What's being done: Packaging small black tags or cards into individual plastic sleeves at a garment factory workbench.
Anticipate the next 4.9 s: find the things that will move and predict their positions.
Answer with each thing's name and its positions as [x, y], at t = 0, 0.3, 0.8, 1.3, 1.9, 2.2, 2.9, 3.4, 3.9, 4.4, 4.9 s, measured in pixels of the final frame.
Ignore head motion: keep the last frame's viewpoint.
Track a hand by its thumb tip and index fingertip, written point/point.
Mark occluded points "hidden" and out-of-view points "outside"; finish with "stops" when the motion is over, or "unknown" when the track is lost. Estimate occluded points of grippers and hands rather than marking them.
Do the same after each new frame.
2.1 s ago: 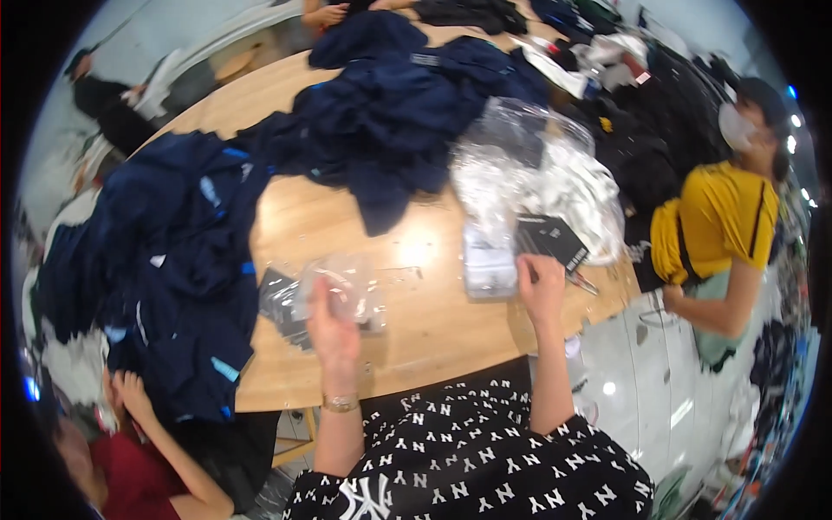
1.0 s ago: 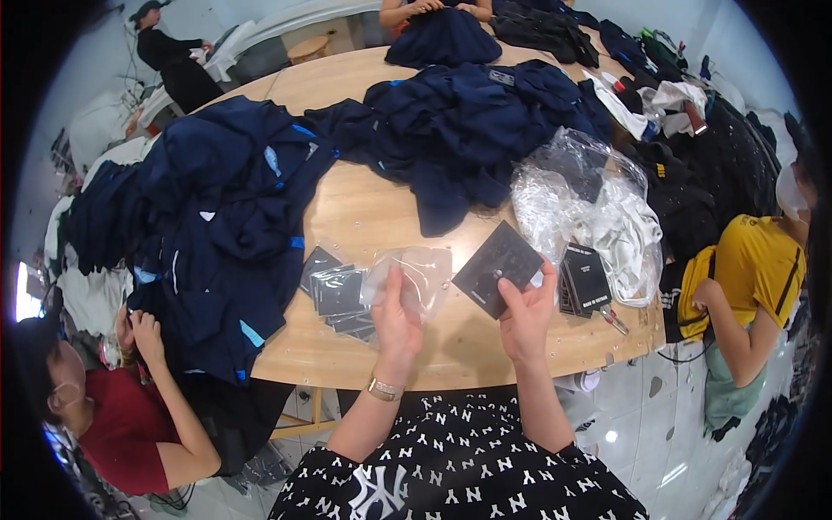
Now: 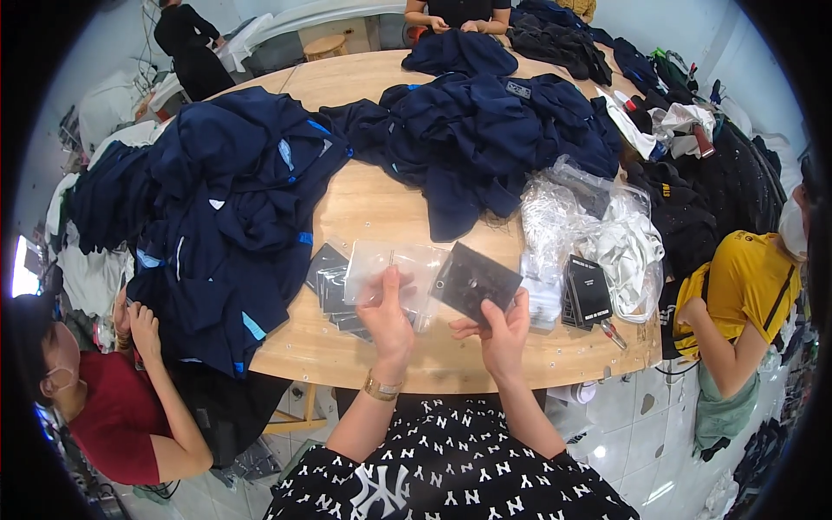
black card tag: [477, 283] [478, 286] [458, 310] [456, 310] [458, 306] [459, 304] [470, 296] [489, 297] [489, 295] [490, 298] [484, 289]
clear plastic sleeve: [394, 279] [390, 274] [398, 260] [400, 257] [401, 253] [397, 253] [409, 246] [425, 249] [445, 246] [438, 251] [460, 261]
left hand: [392, 271]/[396, 270] [387, 268]/[391, 267] [406, 264]/[410, 258] [409, 258]/[415, 252] [426, 260]/[424, 250] [425, 258]/[425, 247] [444, 262]/[440, 249] [461, 262]/[471, 252] [480, 268]/[494, 261] [471, 267]/[478, 260] [487, 280]/[491, 274]
right hand: [490, 302]/[501, 283] [487, 310]/[523, 278] [475, 310]/[483, 289] [474, 308]/[475, 287] [476, 304]/[477, 283] [477, 302]/[475, 280] [482, 289]/[490, 263] [500, 300]/[496, 246] [520, 288]/[500, 268] [513, 297]/[501, 252] [531, 276]/[511, 283]

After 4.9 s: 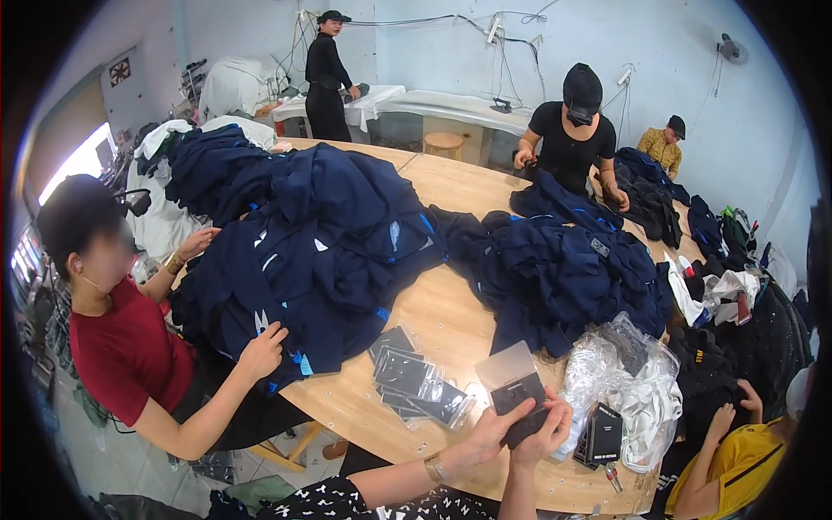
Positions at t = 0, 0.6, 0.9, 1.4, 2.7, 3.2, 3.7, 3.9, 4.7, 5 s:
black card tag: [523, 408] [505, 382] [503, 380] [499, 375] [521, 372] [527, 370] [495, 377] [453, 366] [423, 371] [423, 371]
clear plastic sleeve: [511, 381] [498, 369] [498, 371] [497, 371] [521, 372] [527, 370] [498, 378] [455, 368] [425, 372] [425, 372]
left hand: [527, 402]/[531, 399] [512, 380]/[512, 377] [512, 385]/[513, 379] [511, 386]/[513, 382] [524, 412]/[513, 407] [520, 417]/[508, 420] [500, 418]/[496, 421] [464, 400]/[463, 407] [479, 407]/[483, 421] [507, 433]/[501, 436]
right hand: [564, 407]/[545, 409] [527, 408]/[547, 376] [512, 414]/[536, 377] [508, 409]/[531, 379] [549, 400]/[543, 408] [539, 403]/[535, 404] [513, 402]/[508, 403] [506, 403]/[503, 400] [571, 430]/[565, 429] [578, 423]/[561, 424]

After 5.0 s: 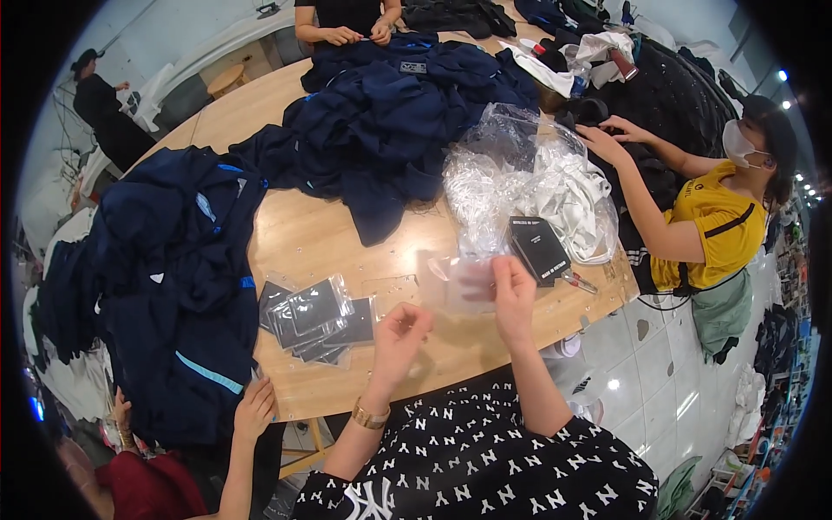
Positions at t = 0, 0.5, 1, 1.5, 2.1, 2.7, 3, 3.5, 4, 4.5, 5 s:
clear plastic sleeve: [459, 283] [410, 293] [399, 290] [402, 294] [400, 293] [390, 293] [387, 287] [383, 286] [398, 279] [391, 268] [401, 290]
left hand: [429, 316]/[427, 322] [404, 303]/[404, 312] [390, 300]/[396, 308] [397, 308]/[400, 315] [400, 300]/[405, 310] [417, 306]/[408, 314] [408, 294]/[406, 300] [416, 303]/[406, 308] [409, 294]/[398, 290] [414, 297]/[404, 285] [380, 299]/[383, 287]
right hand: [499, 261]/[481, 271] [418, 306]/[413, 300] [412, 313]/[408, 306] [415, 302]/[417, 297] [415, 312]/[408, 305] [430, 297]/[425, 291] [426, 296]/[421, 291] [427, 295]/[417, 279] [429, 296]/[415, 274] [429, 294]/[418, 270] [423, 294]/[415, 288]

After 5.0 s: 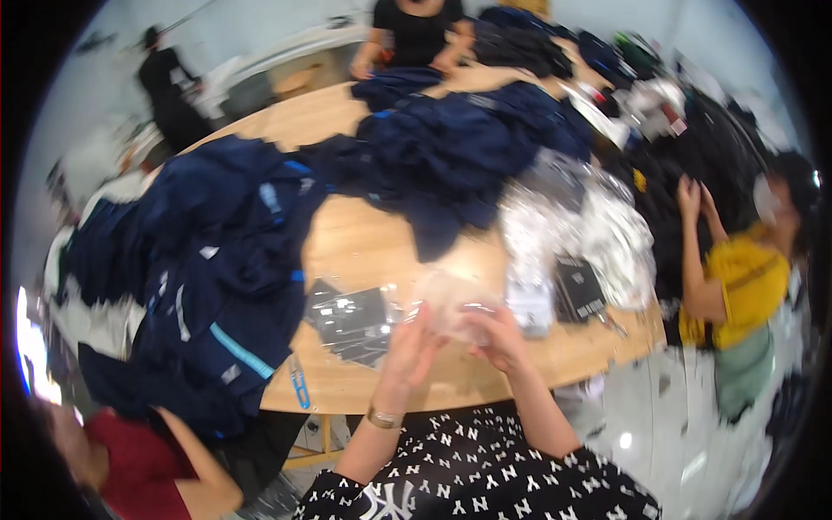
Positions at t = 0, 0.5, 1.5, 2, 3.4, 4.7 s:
clear plastic sleeve: [450, 307] [404, 314] [465, 338] [396, 299] [386, 287] [398, 261]
black card tag: [580, 286] [583, 290] [480, 320] [498, 280] [455, 312] [453, 316]
left hand: [430, 311]/[433, 301] [386, 301]/[391, 294] [453, 318]/[463, 317] [372, 286]/[380, 279] [376, 279]/[385, 276] [435, 271]/[439, 269]
right hand: [469, 314]/[462, 308] [587, 298]/[612, 291] [473, 326]/[478, 281] [511, 282]/[514, 274] [482, 341]/[463, 319] [467, 316]/[465, 286]

